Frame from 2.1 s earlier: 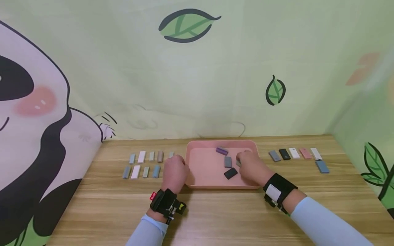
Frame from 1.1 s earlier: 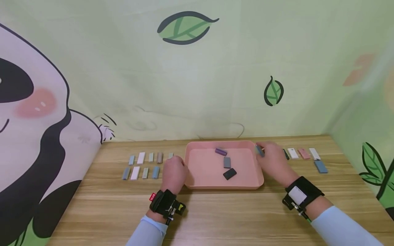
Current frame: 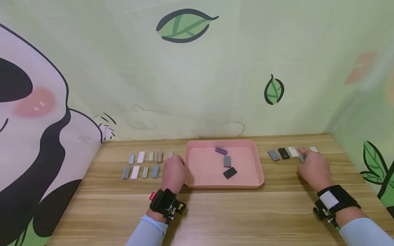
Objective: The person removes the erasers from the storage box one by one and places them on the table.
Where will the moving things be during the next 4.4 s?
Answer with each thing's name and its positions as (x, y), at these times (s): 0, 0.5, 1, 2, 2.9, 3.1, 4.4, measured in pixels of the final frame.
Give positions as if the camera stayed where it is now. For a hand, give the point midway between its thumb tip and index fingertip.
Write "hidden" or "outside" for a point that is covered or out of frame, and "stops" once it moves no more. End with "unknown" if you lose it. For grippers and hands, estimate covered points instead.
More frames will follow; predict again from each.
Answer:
black eraser: (230, 173) (230, 173) (230, 173) (228, 174) (232, 175) (233, 175) (281, 148)
right hand: (291, 155) (292, 161) (277, 150) (219, 169) (223, 173) (224, 174) (271, 149)

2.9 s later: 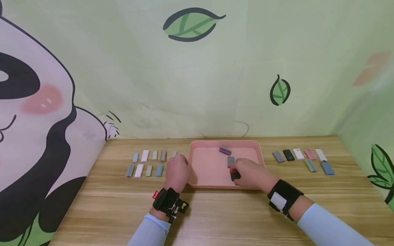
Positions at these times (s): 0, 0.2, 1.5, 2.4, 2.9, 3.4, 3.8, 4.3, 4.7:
black eraser: (235, 176) (236, 176) (286, 150) (295, 161) (297, 164) stops
right hand: (226, 174) (228, 174) (276, 150) (287, 161) (283, 159) (242, 142) (225, 157) stops

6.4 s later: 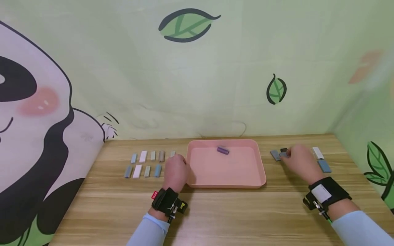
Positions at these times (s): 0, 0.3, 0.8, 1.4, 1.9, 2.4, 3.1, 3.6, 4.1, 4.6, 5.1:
gray eraser: (284, 155) (283, 160) (283, 163) (284, 165) (285, 166) (285, 166) (285, 166) (285, 166) hidden hidden hidden
purple eraser: (223, 150) (223, 150) (223, 150) (223, 150) (223, 150) (223, 151) (218, 160) (222, 157) (250, 144) (270, 153) (271, 163)
right hand: (276, 158) (274, 163) (275, 164) (259, 147) (225, 146) (216, 152) (217, 158) (218, 157) (242, 146) (263, 156) (264, 162)

